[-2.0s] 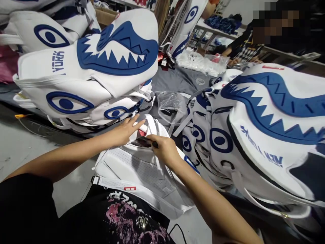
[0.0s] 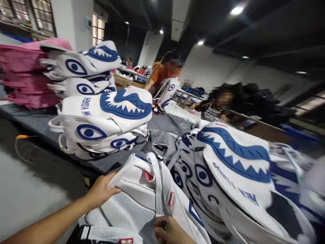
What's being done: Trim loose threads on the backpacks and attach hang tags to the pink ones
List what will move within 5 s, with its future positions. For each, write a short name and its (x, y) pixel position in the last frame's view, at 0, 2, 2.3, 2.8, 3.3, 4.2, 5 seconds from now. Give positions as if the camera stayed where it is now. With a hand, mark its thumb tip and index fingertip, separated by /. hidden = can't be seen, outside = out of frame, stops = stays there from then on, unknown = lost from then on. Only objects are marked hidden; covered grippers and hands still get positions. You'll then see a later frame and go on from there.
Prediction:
white shark backpack: (142, 202) (173, 112) (172, 115) stops
white shark backpack: (107, 114) (107, 114) (107, 114) (110, 89) (155, 131) (144, 182) (145, 173)
green pen-shaped trimming tool: (165, 225) (170, 138) (170, 154) (176, 178) (171, 175) (163, 169) (179, 197)
left hand: (120, 186)/(125, 170) (180, 125)/(182, 120) (158, 122)/(161, 102) (126, 87)/(124, 78) (131, 95)/(129, 92) (148, 215)/(155, 199) (171, 184)/(170, 179)
right hand: (154, 230)/(153, 228) (172, 129)/(172, 132) (169, 143)/(168, 143) (173, 162)/(172, 161) unknown

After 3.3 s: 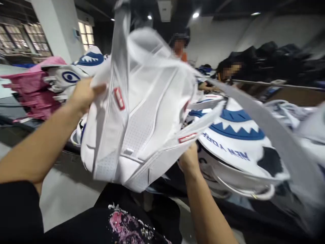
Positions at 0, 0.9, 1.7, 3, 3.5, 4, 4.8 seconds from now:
white shark backpack: (140, 115) (144, 162) (143, 156) (143, 150) (143, 149) (142, 150) (137, 151)
green pen-shaped trimming tool: (164, 150) (156, 147) (175, 169) (184, 168) (183, 164) (183, 165) (177, 163)
left hand: (108, 90)/(107, 88) (151, 188)/(156, 175) (168, 160)/(167, 156) (166, 162)/(165, 163) (167, 160)/(166, 163) (166, 161)/(165, 161) (166, 160)/(163, 159)

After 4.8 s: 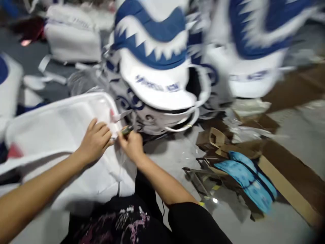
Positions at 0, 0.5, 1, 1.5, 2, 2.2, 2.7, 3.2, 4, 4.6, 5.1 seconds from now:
white shark backpack: (71, 152) (74, 169) (103, 185) (102, 172) (93, 176) (90, 175) (93, 173) (92, 167) (90, 164) (88, 168) (91, 167)
green pen-shaped trimming tool: (126, 131) (114, 151) (105, 173) (109, 167) (101, 159) (98, 158) (98, 154) (101, 155) (96, 155) (91, 158) (85, 160)
left hand: (113, 139)/(109, 139) (100, 141)/(90, 139) (75, 163)/(78, 160) (91, 143)/(87, 117) (88, 149)/(81, 121) (89, 151)/(87, 121) (92, 144)/(86, 120) (93, 146)/(84, 119) (86, 142)/(83, 119) (90, 145)/(84, 118) (83, 160)/(66, 122)
right hand: (116, 133)/(118, 134) (106, 150)/(100, 137) (94, 170)/(85, 170) (100, 169)/(95, 163) (94, 165)/(90, 159) (91, 166)/(88, 158) (95, 161)/(91, 158) (96, 159)/(91, 155) (88, 160)/(87, 155) (83, 161)/(85, 157) (79, 163)/(79, 159)

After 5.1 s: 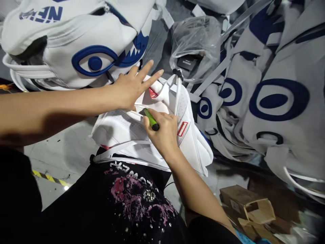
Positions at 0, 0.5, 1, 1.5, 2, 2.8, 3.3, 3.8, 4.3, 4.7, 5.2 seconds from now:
white shark backpack: (151, 129) (154, 131) (153, 130) (152, 129) (151, 128) (146, 130) (147, 120) (149, 126) (139, 131) (138, 134) (140, 134)
green pen-shaped trimming tool: (151, 119) (150, 118) (146, 116) (146, 116) (143, 114) (160, 108) (196, 63) (233, 76) (148, 113) (141, 114) (131, 108)
black and pink tag card: hidden hidden hidden hidden hidden hidden hidden (199, 74) (141, 112) hidden hidden
left hand: (148, 118)/(162, 71) (139, 108)/(160, 74) (139, 107)/(161, 74) (135, 102)/(160, 75) (134, 102)/(161, 77) (128, 93)/(158, 79) (125, 92)/(158, 80) (129, 91)/(159, 77) (124, 108)/(121, 83) (122, 112)/(121, 85) (121, 113)/(121, 86)
right hand: (147, 117)/(145, 115) (144, 116)/(142, 114) (141, 115)/(139, 108) (137, 111)/(136, 106) (137, 110)/(136, 106) (157, 100)/(150, 101) (189, 66)/(188, 62) (206, 76)/(202, 74) (151, 115)/(145, 115) (144, 111)/(140, 109) (133, 108)/(132, 108)

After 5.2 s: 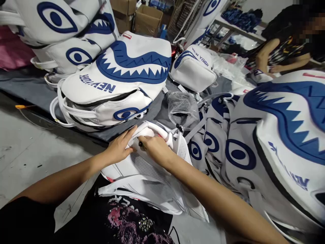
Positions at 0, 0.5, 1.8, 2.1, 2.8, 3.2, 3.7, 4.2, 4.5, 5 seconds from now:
white shark backpack: (150, 169) (153, 165) hidden (227, 50) (217, 56) stops
white shark backpack: (117, 78) (117, 78) (117, 78) (117, 78) (115, 81) (109, 68) (105, 141) (147, 163) (146, 164) (144, 154)
green pen-shaped trimming tool: (141, 144) (197, 166) (263, 111) (218, 142) (173, 173) (178, 192) (193, 170) (187, 178) (193, 190) (186, 195)
right hand: (143, 144)/(141, 144) (173, 163)/(167, 161) (260, 96)/(243, 80) unknown

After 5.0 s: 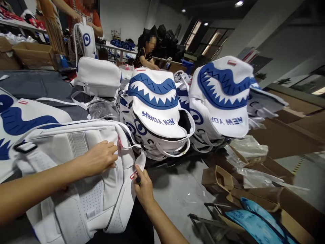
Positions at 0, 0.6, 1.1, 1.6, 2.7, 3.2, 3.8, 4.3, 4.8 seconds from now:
white shark backpack: (79, 180) (80, 169) (85, 167) (82, 162) (78, 157) (77, 156) (80, 162) (96, 165) (85, 204)
green pen-shaped trimming tool: (138, 180) (132, 173) (136, 173) (140, 171) (130, 161) (129, 159) (129, 159) (135, 160) (145, 162)
left hand: (115, 162)/(112, 159) (114, 147)/(107, 142) (113, 146)/(107, 142) (116, 158)/(112, 153) (113, 161)/(112, 164) (113, 161)/(113, 164) (114, 162)/(112, 162) (109, 148)/(113, 147) (102, 187)/(88, 180)
right hand: (136, 177)/(133, 163) (133, 176)/(129, 162) (136, 175)/(132, 164) (132, 168)/(134, 165) (121, 156)/(122, 160) stops

